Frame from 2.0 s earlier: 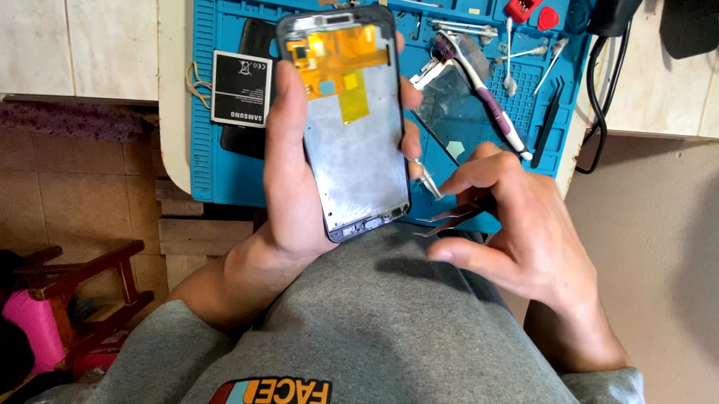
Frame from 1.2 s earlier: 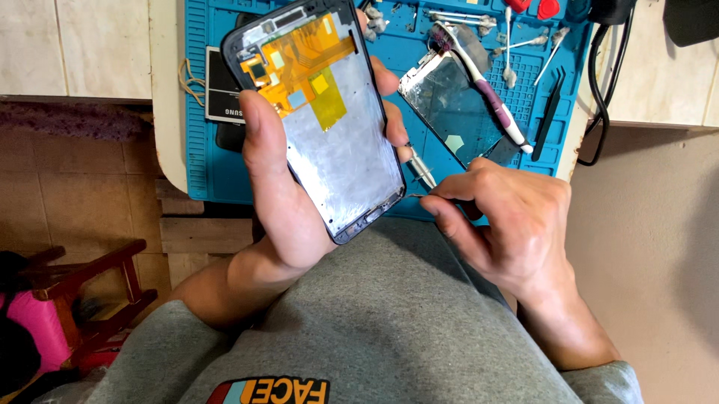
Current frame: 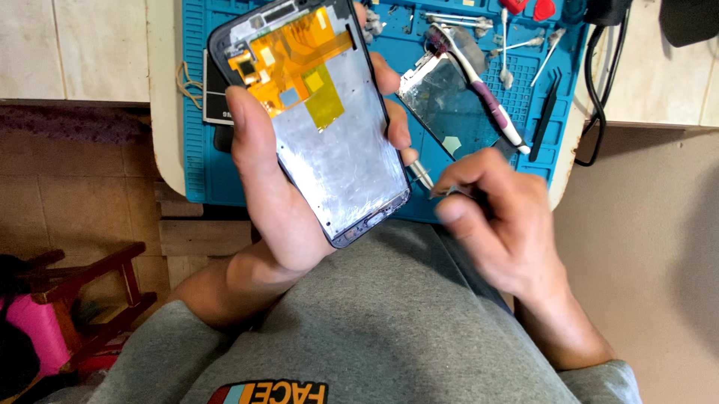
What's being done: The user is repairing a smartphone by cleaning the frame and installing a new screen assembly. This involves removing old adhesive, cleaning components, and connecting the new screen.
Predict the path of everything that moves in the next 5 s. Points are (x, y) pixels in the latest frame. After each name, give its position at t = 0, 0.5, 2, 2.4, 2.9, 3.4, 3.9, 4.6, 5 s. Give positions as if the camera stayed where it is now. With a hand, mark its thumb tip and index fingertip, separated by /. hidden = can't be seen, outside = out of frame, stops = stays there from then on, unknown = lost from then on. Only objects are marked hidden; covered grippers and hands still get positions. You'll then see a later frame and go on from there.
smartphone frame with orange flex cable: (317, 119) (308, 127) (354, 162) (343, 155) (315, 120) (323, 115) (339, 122) (344, 127) (342, 130)
silver curved tweezers: (463, 194) (430, 208) (434, 161) (437, 165) (463, 162) (466, 184) (507, 181) (455, 226) (455, 229)
left hand: (230, 98)/(359, 51) (225, 152)/(341, 26) (340, 288)/(370, 98) (328, 255)/(343, 83) (242, 146)/(329, 27) (228, 87)/(363, 23) (255, 63)/(395, 38) (268, 70)/(399, 44) (263, 71)/(396, 44)
right hand: (445, 205)/(445, 195) (400, 201)/(400, 223) (401, 172)/(408, 189) (401, 177)/(405, 194) (431, 164)/(428, 199) (430, 184)/(437, 211) (445, 191)/(487, 186) (415, 231)/(442, 219) (412, 234)/(432, 218)

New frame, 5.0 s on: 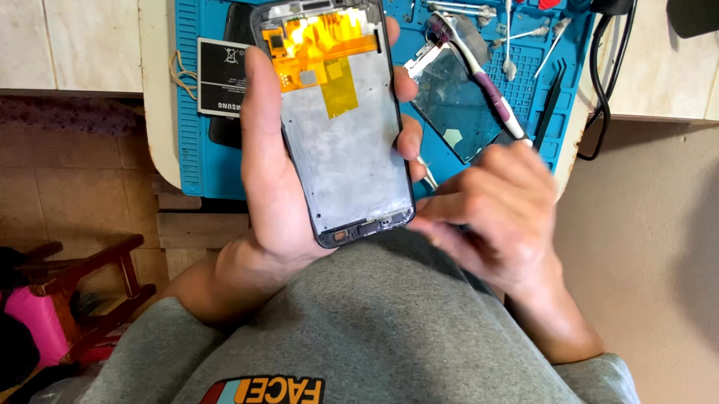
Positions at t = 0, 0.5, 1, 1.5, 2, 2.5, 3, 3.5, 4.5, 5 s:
silver curved tweezers: (452, 224) (447, 224) (448, 223) (448, 216) (449, 224) (453, 210) (454, 213) (453, 215) (451, 218) (463, 214)
left hand: (252, 59)/(392, 31) (253, 60)/(392, 26) (254, 58)/(390, 26) (247, 56)/(385, 27) (256, 60)/(388, 32) (246, 62)/(384, 33) (246, 61)/(386, 27) (253, 63)/(384, 31) (256, 61)/(386, 33) (247, 59)/(381, 21)
right hand: (407, 229)/(428, 212) (420, 226)/(428, 209) (420, 223)/(431, 212) (427, 213)/(438, 199) (423, 222)/(435, 209) (434, 207)/(446, 196) (431, 209)/(442, 198) (423, 212)/(435, 201) (423, 215)/(434, 204) (444, 214)/(457, 200)

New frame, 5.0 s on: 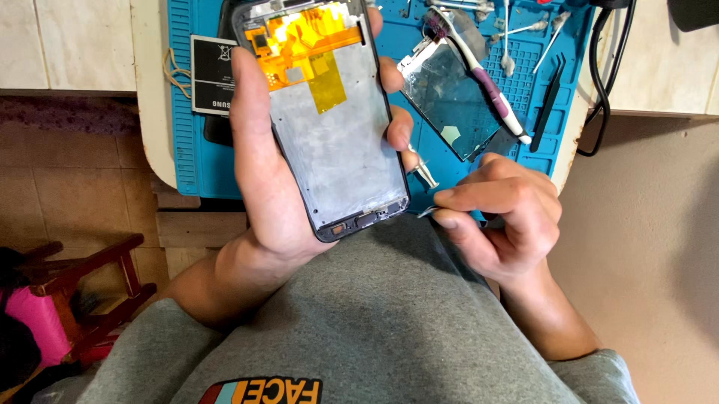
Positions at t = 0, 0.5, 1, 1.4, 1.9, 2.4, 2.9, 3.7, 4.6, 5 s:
smartphone frame with orange flex cable: (325, 114) (334, 121) (339, 127) (345, 133) (327, 127) (331, 126) (333, 124) (328, 121) stops
silver curved tweezers: (461, 214) (458, 193) (457, 175) (461, 165) (461, 187) (446, 204) (443, 200) stops
left hand: (237, 59)/(375, 19) (259, 64)/(393, 35) (260, 63)/(382, 42) (277, 70)/(381, 62) (245, 72)/(365, 42) (255, 83)/(374, 45) (263, 75)/(374, 43) (259, 73)/(371, 36) (262, 72)/(370, 36) (257, 72)/(365, 35)
right hand: (441, 214)/(455, 200) (453, 204)/(452, 178) (442, 191)/(441, 184) (427, 165)/(425, 159) (410, 195)/(416, 188) (393, 201)/(405, 200) (393, 202)/(409, 199) (392, 192)/(408, 194) (398, 195)/(410, 203) (399, 188)/(408, 201)

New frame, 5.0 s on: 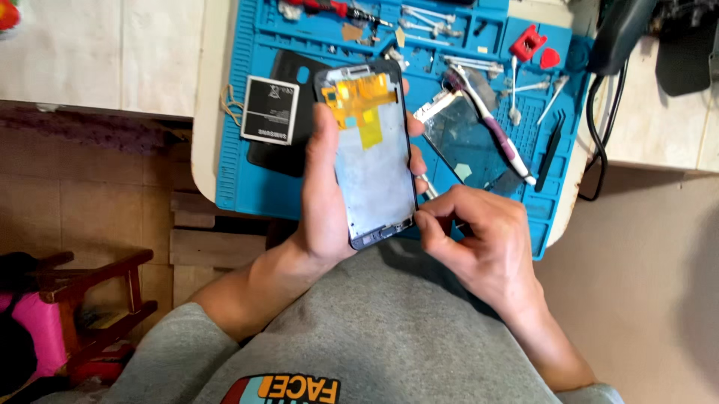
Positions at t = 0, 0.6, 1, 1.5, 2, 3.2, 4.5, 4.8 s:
smartphone frame with orange flex cable: (366, 154) (368, 148) (368, 150) (369, 148) (369, 147) (355, 132) (380, 137) (367, 133)
silver curved tweezers: (458, 227) (471, 224) (469, 225) (468, 222) (473, 221) (467, 181) stops
purple and white toothbrush: (491, 125) (491, 125) (491, 125) (491, 125) (491, 125) (497, 126) (436, 227) (489, 192)
left hand: (318, 110)/(403, 88) (309, 99)/(411, 81) (309, 105)/(412, 78) (312, 106)/(413, 81) (308, 99)/(410, 74) (285, 79)/(405, 63) (320, 80)/(425, 74) (303, 78)/(413, 65)
right hand: (420, 213)/(427, 226) (421, 227)/(437, 234) (415, 232)/(440, 234) (422, 223)/(435, 231) (434, 208)/(434, 225) (501, 132)/(534, 140) (428, 231)/(460, 229) (486, 195)/(519, 200)

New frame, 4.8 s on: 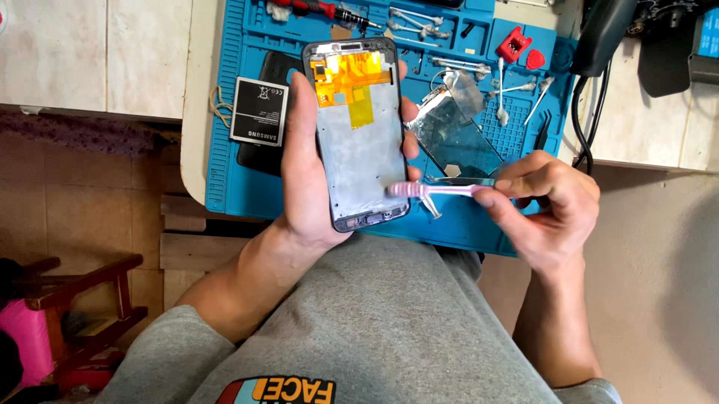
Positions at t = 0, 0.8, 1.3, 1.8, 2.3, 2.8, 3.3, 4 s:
smartphone frame with orange flex cable: (357, 135) (389, 150) (388, 145) (387, 137) (412, 141) (412, 142) (401, 138) (315, 116)
purple and white toothbrush: (477, 192) (455, 173) (450, 213) (473, 203) (460, 186) (473, 172) (461, 174) (428, 223)
left hand: (294, 81)/(403, 68) (336, 94)/(436, 124) (342, 87)/(428, 89) (336, 83)/(425, 95) (349, 98)/(426, 100) (348, 91)/(363, 140) (346, 98)/(437, 94) (234, 119)/(329, 47)
right hand: (476, 195)/(507, 199) (450, 181)/(483, 189) (455, 210)/(472, 211) (475, 201)/(475, 199) (424, 192)/(428, 191) (456, 175)/(450, 194) (448, 175)/(439, 198) (435, 226)/(438, 224)

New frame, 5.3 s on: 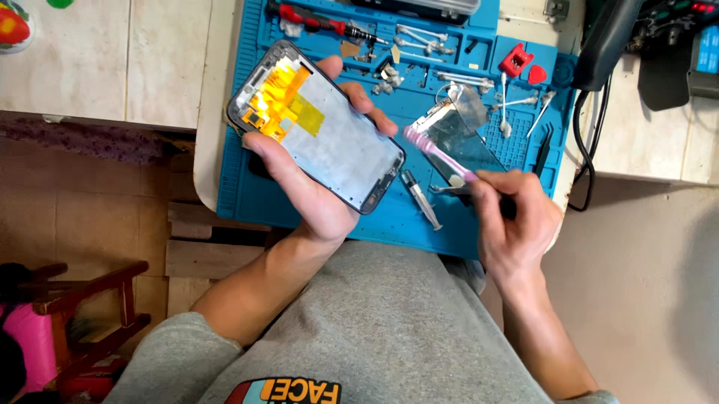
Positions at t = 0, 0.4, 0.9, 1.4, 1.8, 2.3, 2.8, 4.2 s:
smartphone frame with orange flex cable: (318, 128) (330, 132) (350, 150) (366, 166) (334, 150) (370, 167) (393, 211) (393, 212)
silver curved tweezers: (456, 190) (456, 190) (456, 190) (456, 190) (456, 190) (478, 187) (470, 213) (442, 206)
purple and white toothbrush: (470, 176) (452, 213) (495, 173) (442, 125) (475, 120) stops
left hand: (248, 144)/(334, 67) (257, 134)/(352, 70) (280, 135)/(386, 95) (300, 143)/(407, 120) (270, 129)/(365, 97) (306, 125)/(412, 108) (340, 165)/(412, 99) (351, 174)/(413, 107)
right hand: (473, 180)/(482, 180) (465, 212)/(465, 214) (484, 178)/(494, 164) (432, 134)/(443, 123) (449, 150)/(464, 138) (465, 181)/(469, 174) (446, 221)/(452, 204) (428, 214)/(454, 207)

